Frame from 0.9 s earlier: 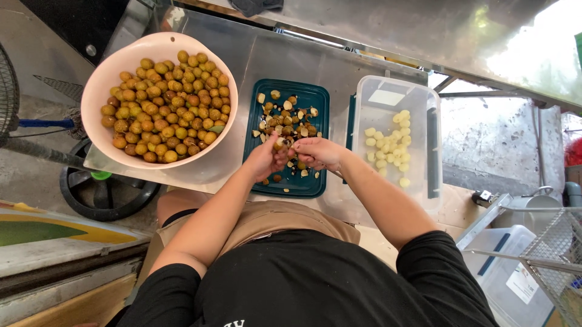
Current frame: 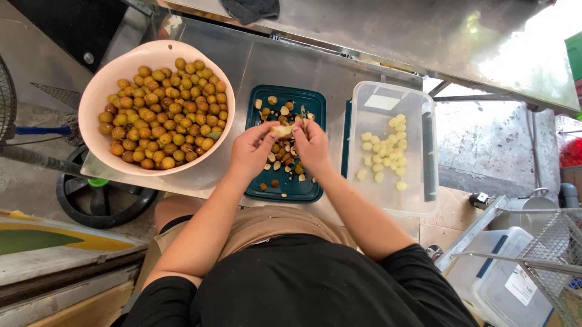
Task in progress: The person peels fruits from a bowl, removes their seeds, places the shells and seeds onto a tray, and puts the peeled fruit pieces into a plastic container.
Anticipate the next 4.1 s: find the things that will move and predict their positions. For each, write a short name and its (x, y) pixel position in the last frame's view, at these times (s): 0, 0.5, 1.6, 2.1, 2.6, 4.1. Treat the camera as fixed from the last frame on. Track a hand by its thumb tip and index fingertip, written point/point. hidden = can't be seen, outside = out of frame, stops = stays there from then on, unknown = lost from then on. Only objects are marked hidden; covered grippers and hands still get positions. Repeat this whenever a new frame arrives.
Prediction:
longan fruit with pale flesh: (282, 131) (280, 138) (298, 154) (292, 155) (321, 126) hidden
small metal paring knife: (305, 127) (296, 142) (319, 136) (312, 152) (334, 144) hidden
left hand: (274, 133)/(277, 121) (277, 145)/(276, 134) (298, 167)/(286, 161) (294, 164)/(290, 152) (288, 161)/(286, 158) (260, 122)/(270, 112)
right hand: (296, 127)/(293, 128) (280, 146)/(282, 133) (308, 145)/(305, 141) (299, 158)/(299, 151) (325, 127)/(324, 126) (290, 135)/(276, 108)

